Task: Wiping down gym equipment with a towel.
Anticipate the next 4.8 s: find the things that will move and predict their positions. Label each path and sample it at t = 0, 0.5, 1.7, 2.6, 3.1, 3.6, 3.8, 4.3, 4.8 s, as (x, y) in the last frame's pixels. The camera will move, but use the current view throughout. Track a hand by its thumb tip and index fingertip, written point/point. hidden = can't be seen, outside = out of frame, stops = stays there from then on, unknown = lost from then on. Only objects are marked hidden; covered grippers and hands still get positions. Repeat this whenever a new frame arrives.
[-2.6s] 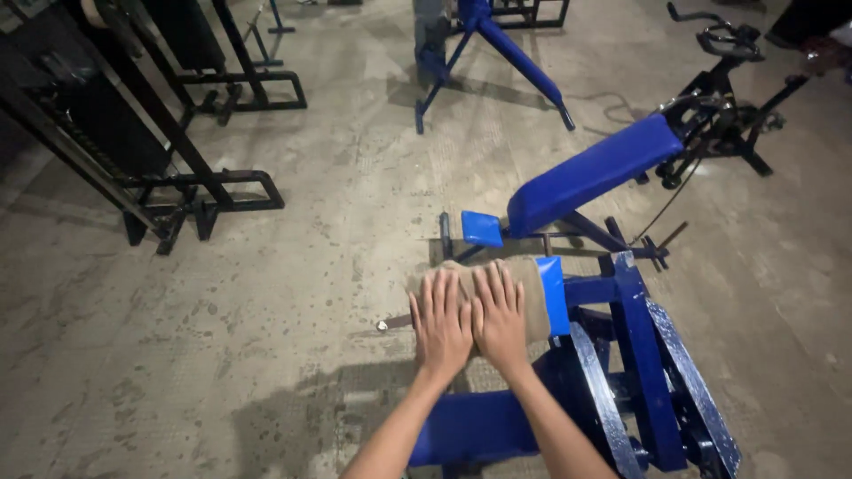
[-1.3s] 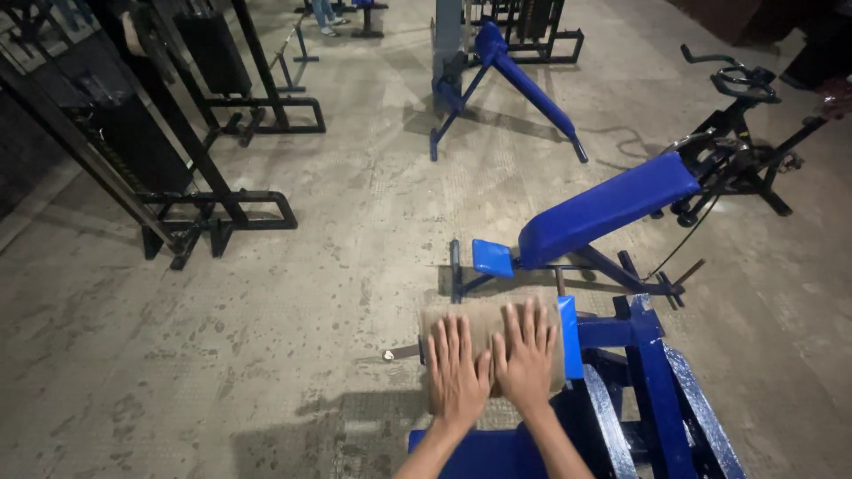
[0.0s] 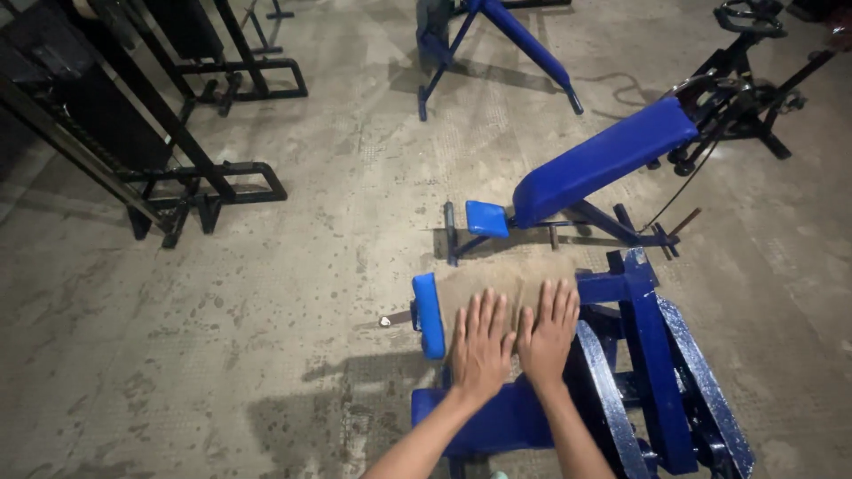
brown towel: (503, 295) (526, 295) (500, 298) (519, 301) (506, 310) (510, 327) (525, 330) (570, 286) (548, 304)
left hand: (513, 334)/(500, 297) (538, 267)/(531, 245) (496, 329)/(496, 294) (516, 297)/(498, 267) (516, 348)/(508, 314) (504, 349)/(495, 315) (523, 334)/(507, 300) (597, 316)/(575, 278) (509, 329)/(500, 329)
right hand: (524, 310)/(545, 282) (550, 249)/(562, 231) (511, 305)/(537, 275) (513, 274)/(514, 269) (520, 323)/(525, 291) (505, 323)/(510, 289) (522, 314)/(521, 285) (624, 290)/(622, 268) (600, 301)/(611, 297)

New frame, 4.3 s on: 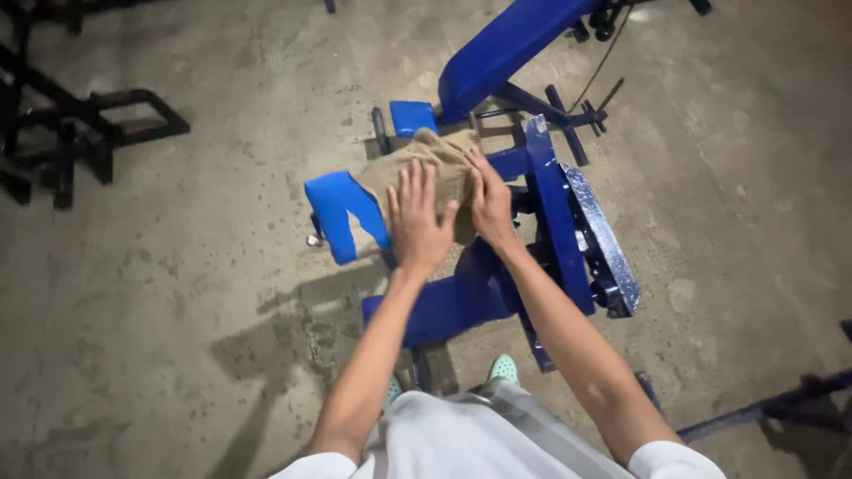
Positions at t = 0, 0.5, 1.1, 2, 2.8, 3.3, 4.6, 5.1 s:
brown towel: (423, 180) (416, 203) (447, 221) (418, 194) (398, 166) (398, 215) (492, 234) (564, 221)
left hand: (449, 204)/(424, 170) (375, 233)/(366, 234) (350, 222)/(337, 196) (324, 209)/(312, 183) (279, 198)/(271, 193) (321, 237)/(322, 232) (477, 240)/(461, 221) (557, 203)/(546, 191)
right hand: (475, 175)/(473, 153) (470, 191)/(483, 186) (530, 168)/(531, 143) (508, 139)/(506, 111) (512, 138)/(505, 127) (473, 187)/(475, 181) (508, 216)/(514, 203) (575, 184)/(585, 167)

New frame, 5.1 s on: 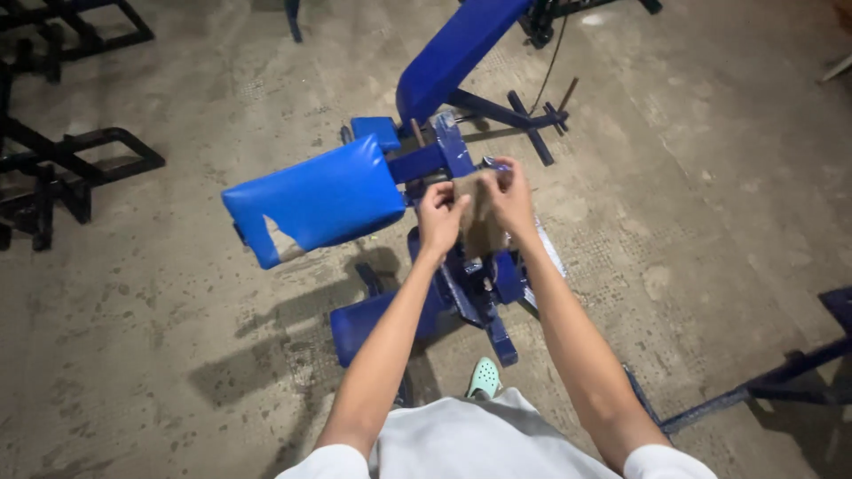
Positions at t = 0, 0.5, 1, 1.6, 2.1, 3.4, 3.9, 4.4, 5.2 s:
brown towel: (479, 213) (478, 188) (448, 129) (462, 180) (445, 130) (466, 118) (479, 185) (472, 160) (513, 274)
left hand: (469, 196)/(459, 186) (449, 197)/(442, 182) (424, 173)/(415, 156) (421, 169)/(414, 160) (419, 163)/(412, 154) (420, 156)/(413, 141) (439, 168)/(436, 144) (446, 164)/(434, 144) (465, 257)/(464, 252)
right hand: (485, 177)/(494, 161) (462, 210)/(478, 176) (432, 140)/(439, 109) (449, 198)/(462, 167) (432, 139)/(442, 111) (466, 138)/(460, 113) (484, 215)/(480, 180) (461, 184)/(466, 151) (513, 300)/(513, 269)

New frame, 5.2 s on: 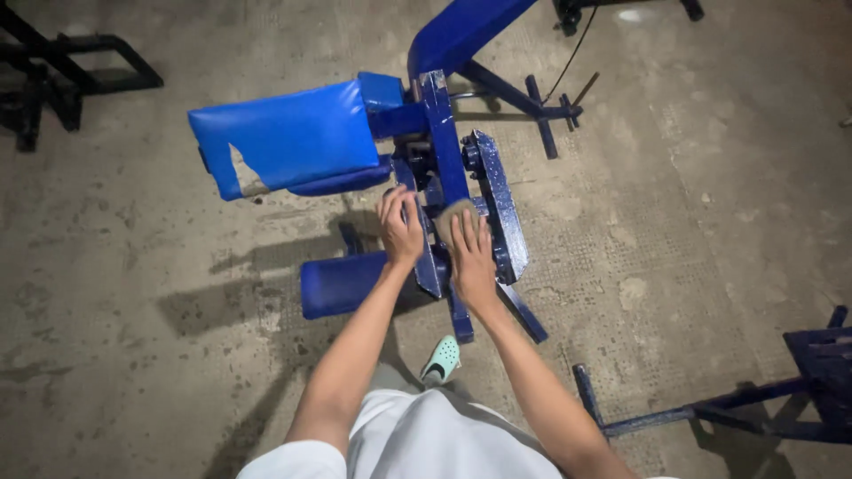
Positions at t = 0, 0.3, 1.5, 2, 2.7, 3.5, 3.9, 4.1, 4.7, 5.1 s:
brown towel: (455, 221) (471, 246) (377, 158) (387, 185) (519, 245) (475, 130) (475, 139) (493, 192) (477, 177) (473, 182)
left hand: (409, 196)/(410, 192) (410, 228)/(408, 228) (344, 230)/(355, 235) (366, 236)/(370, 234) (422, 238)/(422, 241) (478, 174)/(462, 156) (469, 178)/(457, 159) (465, 184)/(456, 161) (460, 175)/(450, 158) (458, 175)/(451, 160)
right hand: (451, 247)/(455, 216) (479, 261)/(476, 235) (363, 177)/(363, 161) (384, 210)/(383, 177) (542, 233)/(530, 225) (464, 145)/(472, 117) (473, 168)/(475, 133) (494, 217)/(492, 185) (477, 196)/(471, 168) (469, 206)/(457, 180)

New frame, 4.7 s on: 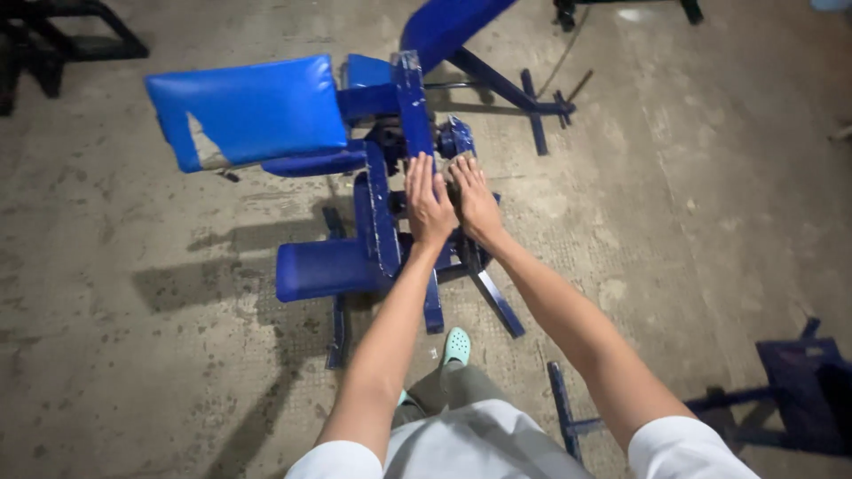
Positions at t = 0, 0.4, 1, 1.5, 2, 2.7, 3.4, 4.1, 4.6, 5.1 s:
brown towel: (457, 176) (453, 180) (486, 210) (413, 216) (405, 206) (410, 173) (423, 113) (403, 147) (424, 164) (436, 227)
left hand: (436, 173)/(427, 154) (434, 172)/(427, 156) (396, 175)/(397, 168) (355, 195)/(369, 183) (345, 184)/(369, 173) (378, 173)/(371, 156) (388, 175)/(372, 157) (378, 182)/(375, 168) (380, 175)/(387, 164) (377, 164)/(389, 158)
right hand: (456, 195)/(451, 165) (448, 205)/(437, 177) (491, 192)/(475, 199) (380, 232)/(388, 188) (394, 203)/(400, 194) (397, 193)/(406, 161) (418, 105)/(419, 103) (396, 178)/(389, 144) (406, 209)/(401, 186) (443, 224)/(437, 219)

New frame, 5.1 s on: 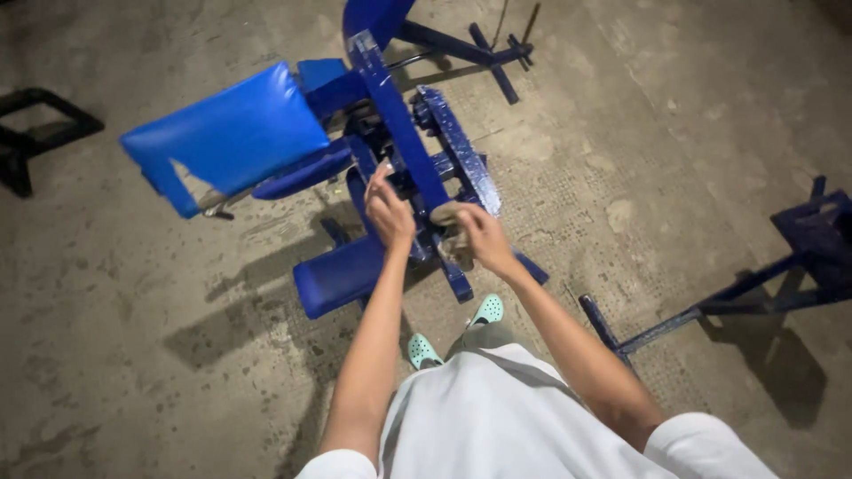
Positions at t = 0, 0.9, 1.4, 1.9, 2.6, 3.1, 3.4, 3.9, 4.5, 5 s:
brown towel: (451, 224) (430, 109) (488, 179) (530, 262) (474, 177) (454, 109) (448, 103) (450, 103) (457, 111) (454, 111)
left hand: (379, 178)/(387, 169) (463, 160)/(451, 156) (466, 165)/(453, 165) (456, 180)/(453, 177) (454, 181)/(448, 171) (470, 148)/(460, 148) (484, 139)/(472, 137) (501, 135)/(469, 137) (505, 137)/(472, 141) (495, 118)/(479, 130)
right hand: (458, 219)/(449, 215) (429, 129)/(422, 102) (488, 199)/(476, 177) (539, 265)/(529, 252) (469, 202)/(459, 175) (451, 134)/(436, 114) (456, 125)/(440, 118) (460, 114)/(444, 113) (464, 121)/(445, 120) (469, 126)/(452, 122)

